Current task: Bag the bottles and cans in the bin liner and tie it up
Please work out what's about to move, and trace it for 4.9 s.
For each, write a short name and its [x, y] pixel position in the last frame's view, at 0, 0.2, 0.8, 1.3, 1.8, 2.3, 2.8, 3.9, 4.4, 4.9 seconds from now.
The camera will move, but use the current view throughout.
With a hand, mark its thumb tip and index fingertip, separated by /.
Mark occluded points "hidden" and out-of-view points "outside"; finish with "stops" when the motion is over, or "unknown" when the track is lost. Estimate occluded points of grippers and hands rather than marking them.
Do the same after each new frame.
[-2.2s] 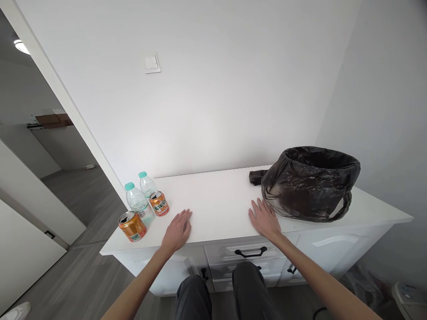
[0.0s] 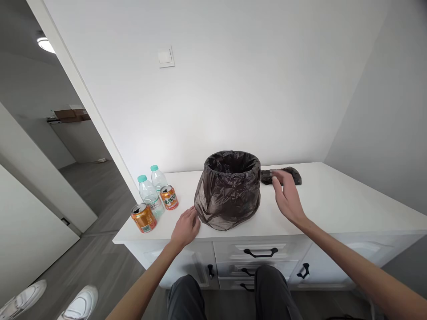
black bin liner: [228, 190] [228, 190] [228, 190] [228, 190] [228, 190] [228, 190] [231, 178] [237, 176] stops
clear bottle with teal cap: [159, 180] [159, 180] [161, 179] [208, 117] [223, 161] hidden hidden hidden hidden hidden
clear bottle with teal cap: [149, 196] [149, 196] [149, 196] [149, 196] [149, 196] [149, 196] [149, 196] [146, 171] [156, 169] [159, 167]
left hand: [198, 218]/[203, 217] [199, 217]/[202, 216] [162, 168]/[162, 165] [199, 111]/[197, 95] [226, 154]/[229, 143] [234, 149]/[229, 152] [205, 157]/[208, 170] [144, 165]/[141, 157] [157, 166]/[155, 157] [161, 165]/[160, 155]
right hand: [273, 182]/[270, 174] [276, 201]/[274, 201] [276, 203]/[272, 204] stops

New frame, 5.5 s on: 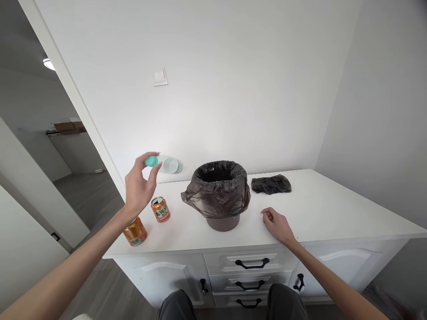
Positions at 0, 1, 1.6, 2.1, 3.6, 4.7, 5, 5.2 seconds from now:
clear bottle with teal cap: [165, 164] [228, 183] [228, 183] [228, 183] hidden hidden hidden hidden
orange soda can: [160, 210] [164, 212] [209, 172] [229, 179] stops
orange soda can: [135, 231] [135, 231] [135, 231] [134, 234] [216, 180] stops
left hand: [161, 165]/[157, 154] [169, 206]/[168, 200] [206, 166]/[198, 152] [152, 209]/[146, 204] [179, 215]/[178, 215] [181, 228]/[177, 219] stops

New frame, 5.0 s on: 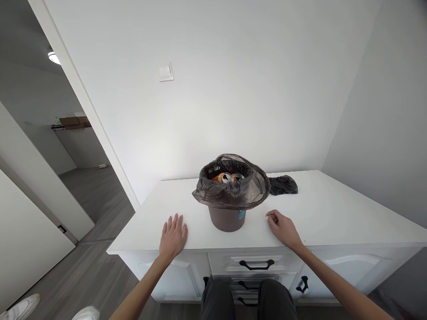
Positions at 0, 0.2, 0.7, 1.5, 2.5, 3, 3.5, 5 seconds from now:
black bin liner: [231, 185] [231, 185] [231, 185] [227, 180] [228, 173] [221, 165] [219, 170] [215, 169]
left hand: [185, 227]/[181, 217] [185, 227]/[182, 217] [185, 226]/[182, 216] [198, 165]/[198, 170] [205, 172]/[207, 167] [184, 139]/[185, 145] [209, 134]/[208, 140] [217, 146]/[222, 142]
right hand: [270, 219]/[268, 218] [270, 219]/[268, 218] [270, 220]/[268, 219] [256, 166]/[260, 164] unknown

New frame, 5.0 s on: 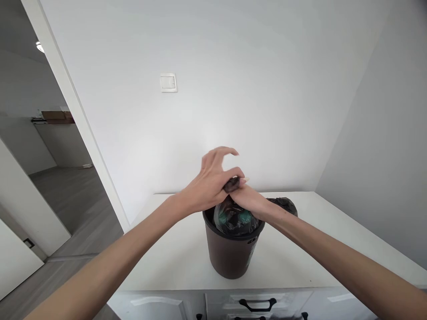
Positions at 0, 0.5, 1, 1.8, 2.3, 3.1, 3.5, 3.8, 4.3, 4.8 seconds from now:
left hand: [236, 185]/[243, 181] [235, 197]/[229, 187] [231, 192]/[237, 190] [226, 194]/[230, 201] [231, 172]/[233, 183] [219, 174]/[220, 184] [207, 180]/[207, 191] [197, 180]/[197, 191] [222, 176]/[219, 186] [184, 171]/[187, 173]

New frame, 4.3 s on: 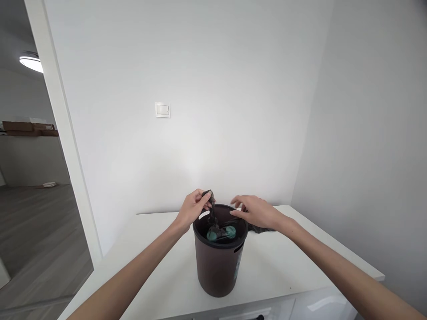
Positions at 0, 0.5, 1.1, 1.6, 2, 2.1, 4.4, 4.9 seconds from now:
black bin liner: [220, 228] [224, 223] [259, 234] [281, 241] [290, 244] [289, 245] [293, 247] [293, 247]
black bin liner: [260, 228] [260, 228] [260, 228] [260, 228] [260, 228] [260, 228] [259, 222] [260, 246]
left hand: [214, 192]/[211, 201] [182, 188]/[183, 190] [150, 264]/[146, 275] [152, 265]/[149, 275] [153, 266]/[149, 276] [154, 265]/[150, 275] [161, 259]/[159, 271] [165, 263]/[161, 275]
right hand: [234, 213]/[234, 210] [220, 204]/[223, 211] unknown

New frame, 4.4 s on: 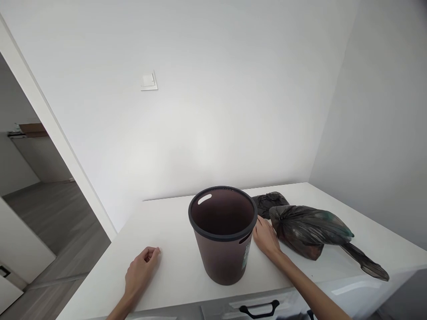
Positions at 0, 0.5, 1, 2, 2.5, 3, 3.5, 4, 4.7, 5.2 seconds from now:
black bin liner: [268, 204] [269, 236] hidden hidden hidden hidden hidden hidden [262, 290] [224, 262]
left hand: [158, 248]/[158, 259] [161, 253]/[159, 264] outside/[216, 290] outside unknown
right hand: [255, 228]/[251, 218] [259, 270]/[252, 253] outside/[263, 307] [290, 317]/[260, 279] [328, 310]/[296, 296] [414, 294]/[350, 261] unknown

